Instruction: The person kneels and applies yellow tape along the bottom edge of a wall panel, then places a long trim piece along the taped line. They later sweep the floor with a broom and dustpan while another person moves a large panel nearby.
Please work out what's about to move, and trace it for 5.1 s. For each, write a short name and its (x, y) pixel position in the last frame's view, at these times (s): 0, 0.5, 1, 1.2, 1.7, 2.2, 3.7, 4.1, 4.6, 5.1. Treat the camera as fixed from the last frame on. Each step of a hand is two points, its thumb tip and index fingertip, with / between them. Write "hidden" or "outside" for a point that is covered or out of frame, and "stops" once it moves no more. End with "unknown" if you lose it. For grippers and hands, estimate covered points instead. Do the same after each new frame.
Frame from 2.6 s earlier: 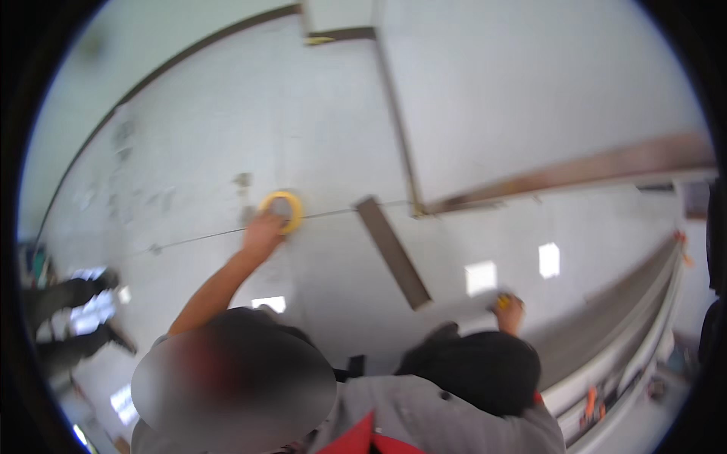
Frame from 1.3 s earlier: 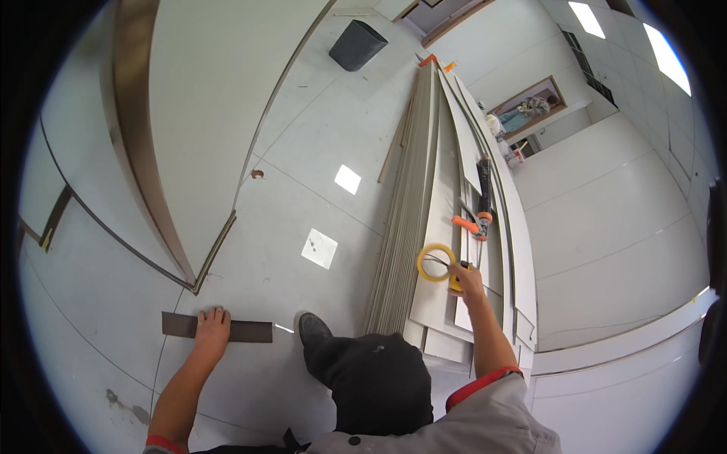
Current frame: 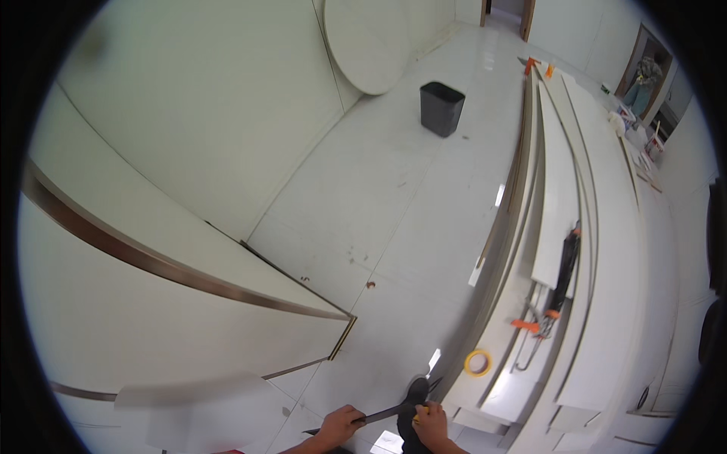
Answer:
short brown trim offcut: (375, 417) (415, 301) (439, 138) (410, 128) (350, 180) (381, 230) (359, 259) stops
yellow tape measure: (423, 413) hidden hidden hidden hidden (328, 136) (302, 231) stops
left hand: (363, 424)/(363, 419) (411, 317)/(401, 310) (435, 150)/(432, 154) (408, 139)/(405, 142) (354, 184)/(352, 189) (385, 234)/(386, 235) (349, 314)/(353, 318) (351, 315)/(354, 319) (347, 312)/(348, 316) (345, 312)/(347, 315)
right hand: (412, 422)/(416, 409) (491, 406)/(495, 398) (531, 303)/(532, 290) (524, 244)/(523, 234) (474, 107)/(466, 106) (336, 138)/(330, 139) (258, 250)/(257, 250) (252, 246)/(250, 246) (252, 248)/(249, 248) (253, 249)/(254, 251)

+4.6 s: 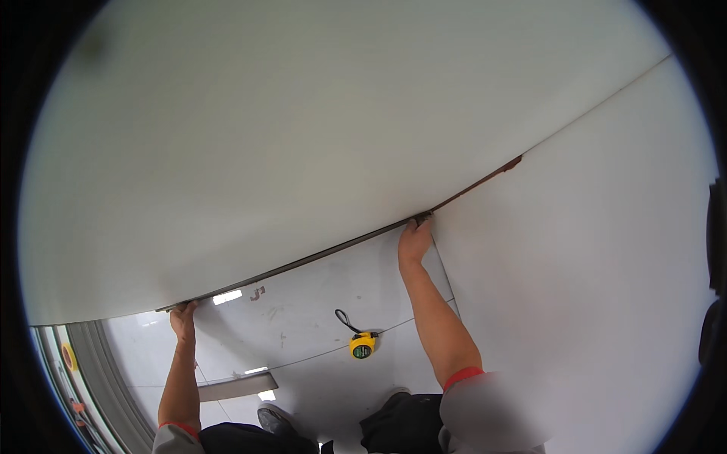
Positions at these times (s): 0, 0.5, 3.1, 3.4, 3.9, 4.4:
long dark baseboard trim: (295, 263) (290, 265) (288, 267) (284, 268) (272, 271) (271, 270)
left hand: (194, 303)/(191, 299) (193, 302)/(193, 299) (205, 298)/(204, 299) (208, 296)/(207, 298) (215, 297)/(213, 298) (179, 305)/(174, 298)
right hand: (414, 220)/(420, 214) (414, 220)/(413, 218) (411, 221)/(411, 213) (321, 256)/(323, 248) (264, 283)/(273, 287) (300, 259)/(302, 263)

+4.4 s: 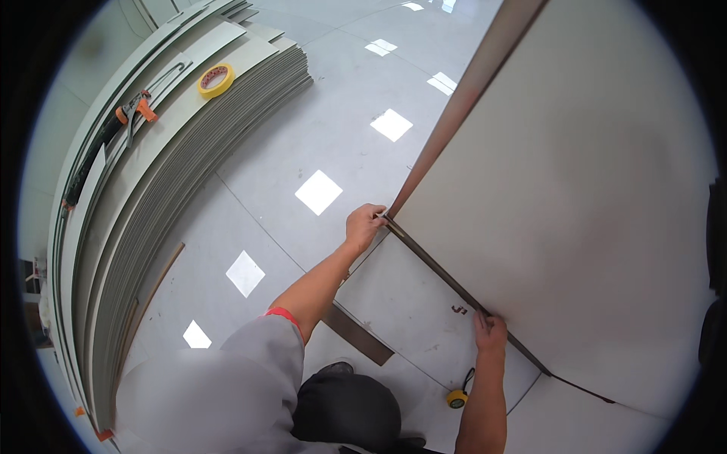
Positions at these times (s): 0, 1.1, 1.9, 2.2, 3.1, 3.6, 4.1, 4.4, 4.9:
short brown trim offcut: (353, 331) (349, 326) (283, 324) (246, 308) hidden hidden hidden hidden hidden
yellow tape measure: (457, 398) (457, 398) (464, 415) outside hidden hidden hidden hidden hidden
long dark baseboard trim: (462, 293) (503, 422) stops
left hand: (392, 223)/(391, 211) (346, 325)/(358, 305) (282, 325)/(282, 322) (245, 311)/(252, 303) unknown
right hand: (492, 318)/(489, 320) (508, 443)/(511, 430) (447, 420)/(464, 403) outside unknown

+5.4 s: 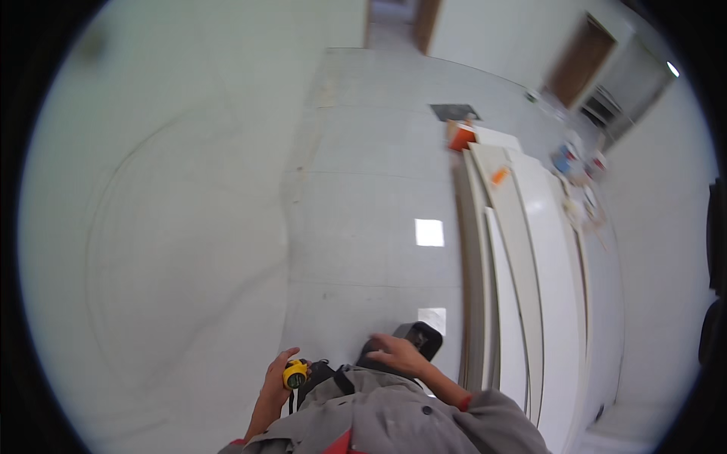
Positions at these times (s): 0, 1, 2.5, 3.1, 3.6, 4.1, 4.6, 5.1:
yellow tape measure: (295, 375) (493, 250) hidden (528, 260) stops
left hand: (284, 354)/(298, 351) (365, 227)/(356, 232) (363, 254)/(364, 263) (299, 250)/(296, 263) (229, 325)/(226, 336) (116, 256)/(97, 270) (112, 230)/(84, 242) (101, 218)/(86, 230)
right hand: (372, 357)/(372, 339) (487, 250)/(488, 259) (427, 155)/(424, 155) (208, 99)/(198, 92) (177, 121)/(170, 108) (158, 114)/(153, 113) (164, 119)/(167, 117) (163, 118)/(166, 116)

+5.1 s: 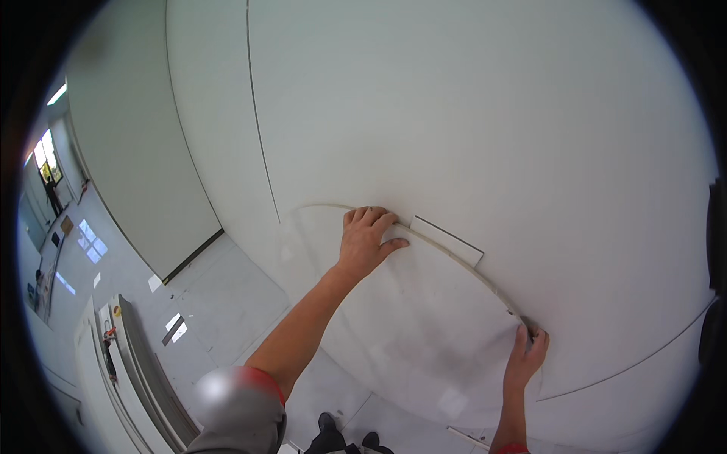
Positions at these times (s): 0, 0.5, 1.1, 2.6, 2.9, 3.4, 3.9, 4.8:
short brown trim offcut: (173, 330) (173, 330) (173, 330) (173, 330) (173, 330) (173, 330) (174, 332) (123, 407)
left hand: (406, 244)/(395, 220) (400, 248)/(394, 218) (232, 425)/(226, 424) (116, 364)/(119, 366) (121, 351)/(125, 353) (143, 352)/(145, 352) (138, 345)/(140, 345) (158, 397)/(159, 395)
right hand: (524, 329)/(531, 328) (531, 325)/(535, 322) (386, 305)/(411, 297) (135, 291)/(141, 288) (141, 297)/(145, 295) (161, 328)/(161, 324) (174, 330)/(174, 330) (107, 389)/(113, 388)

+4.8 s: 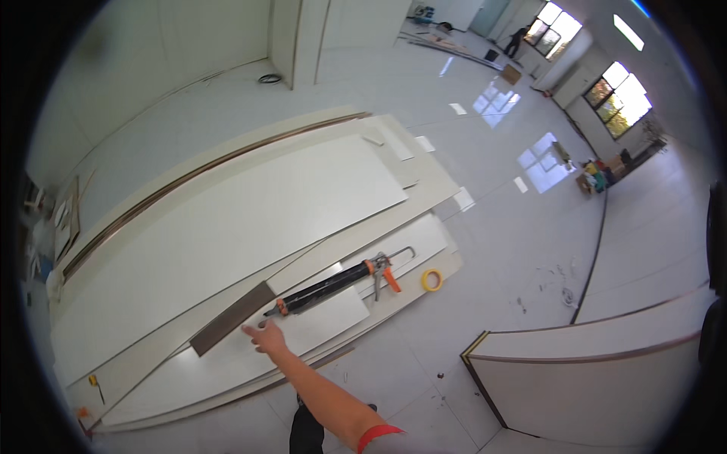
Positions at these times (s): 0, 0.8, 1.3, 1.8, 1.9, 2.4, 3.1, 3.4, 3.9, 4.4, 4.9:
short brown trim offcut: (233, 318) (209, 282) stops
left hand: outside (238, 402)/(238, 403) (295, 394)/(289, 388) (292, 391)/(286, 389) (300, 398)/(289, 392) outside/(280, 451) outside outside outside unknown
right hand: (245, 326)/(257, 330) outside unknown

